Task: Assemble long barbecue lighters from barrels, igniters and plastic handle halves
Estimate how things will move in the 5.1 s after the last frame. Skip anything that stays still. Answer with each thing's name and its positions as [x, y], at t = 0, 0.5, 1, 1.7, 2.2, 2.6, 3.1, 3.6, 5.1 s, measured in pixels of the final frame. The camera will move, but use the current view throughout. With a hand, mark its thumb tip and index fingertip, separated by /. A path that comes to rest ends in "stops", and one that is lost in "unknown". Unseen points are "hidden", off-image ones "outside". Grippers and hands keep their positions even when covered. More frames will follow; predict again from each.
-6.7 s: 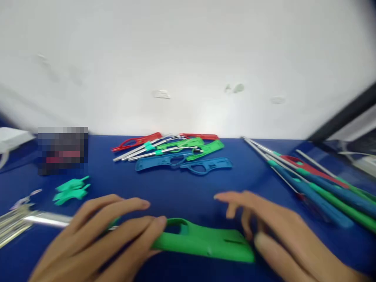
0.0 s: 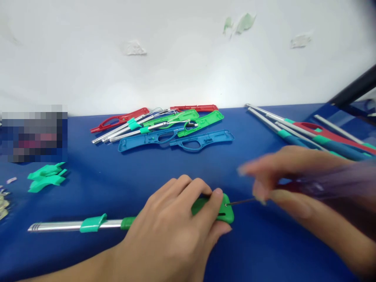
screwdriver with translucent handle: [288, 188] [282, 196] hidden hidden hidden hidden hidden hidden hidden

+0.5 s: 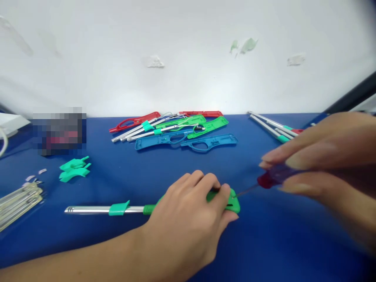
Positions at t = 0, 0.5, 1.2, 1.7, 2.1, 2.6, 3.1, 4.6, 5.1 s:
screwdriver with translucent handle: [281, 178] [274, 179] [279, 187] [279, 186] [280, 194] [283, 192] [283, 195] [294, 182] [271, 162]

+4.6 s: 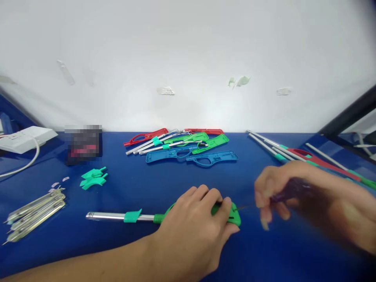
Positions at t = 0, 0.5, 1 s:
screwdriver with translucent handle: [279, 196] [264, 179] [254, 168]

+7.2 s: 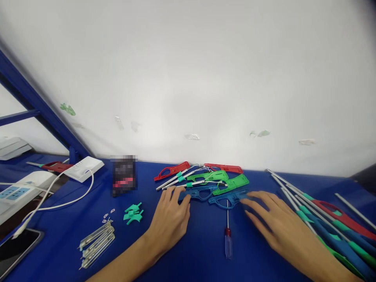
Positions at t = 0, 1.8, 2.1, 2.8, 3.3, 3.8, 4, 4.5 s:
screwdriver with translucent handle: [228, 231] [228, 231] [228, 231] [244, 230] [249, 234] stops
blue plastic handle half: [230, 199] [237, 204] [237, 247] [218, 281] [217, 277] stops
blue plastic handle half: [196, 193] [175, 242] stops
metal barrel with teal collar and wires: [189, 185] [189, 185] [189, 185] [189, 185] [189, 186] [192, 174] [216, 150] [238, 151]
green plastic handle half: [231, 185] [231, 185] [231, 185] [231, 185] [231, 185] [223, 182] [219, 181] [227, 187]
left hand: [187, 203]/[191, 196] outside/[147, 267] unknown
right hand: [251, 214]/[241, 202] [265, 223]/[259, 216] [270, 273]/[256, 262] [248, 249]/[233, 228] [197, 190]/[195, 180] [197, 178]/[197, 169] [216, 157]/[215, 152] [232, 159]/[226, 155]

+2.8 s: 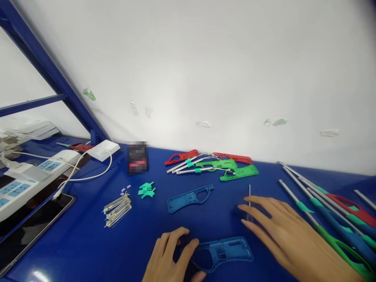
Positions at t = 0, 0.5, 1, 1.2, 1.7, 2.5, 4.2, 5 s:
metal barrel with teal collar and wires: [198, 170] [197, 170] [201, 159] [228, 133] [251, 134] [243, 166] [242, 168] [217, 223]
green plastic handle half: [240, 173] [240, 173] [232, 169] [229, 167] [237, 172] [228, 196] [228, 188] [229, 186]
left hand: [190, 265]/[195, 240] [191, 263]/[197, 239] [190, 260]/[196, 238] [191, 259]/[196, 238] [192, 258]/[196, 237] [221, 190]/[225, 177] [222, 188]/[218, 180] [216, 176]/[224, 182]
right hand: [252, 226]/[239, 209] [204, 174]/[203, 166] [205, 163]/[206, 155] [227, 141]/[226, 137] [243, 142]/[238, 140] [236, 172]/[229, 168] [247, 179]/[231, 174] [233, 248]/[211, 180]

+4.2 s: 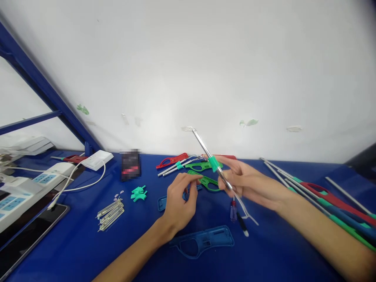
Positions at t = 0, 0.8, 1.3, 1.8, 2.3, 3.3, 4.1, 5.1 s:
metal barrel with teal collar and wires: [214, 164] [198, 214] [179, 222] [183, 217] [188, 211] [181, 226] [187, 213] [202, 183]
left hand: [203, 184]/[201, 178] [197, 173]/[205, 178] [200, 173]/[207, 174] [194, 169]/[201, 175] [200, 176]/[207, 175] [196, 172]/[205, 185] [200, 175]/[208, 178] [198, 176]/[202, 178]
right hand: [219, 173]/[209, 171] [206, 231]/[196, 180] [181, 249]/[193, 184] [190, 236]/[192, 182] [194, 223]/[198, 181] [185, 250]/[193, 184] [185, 237]/[192, 187] unknown

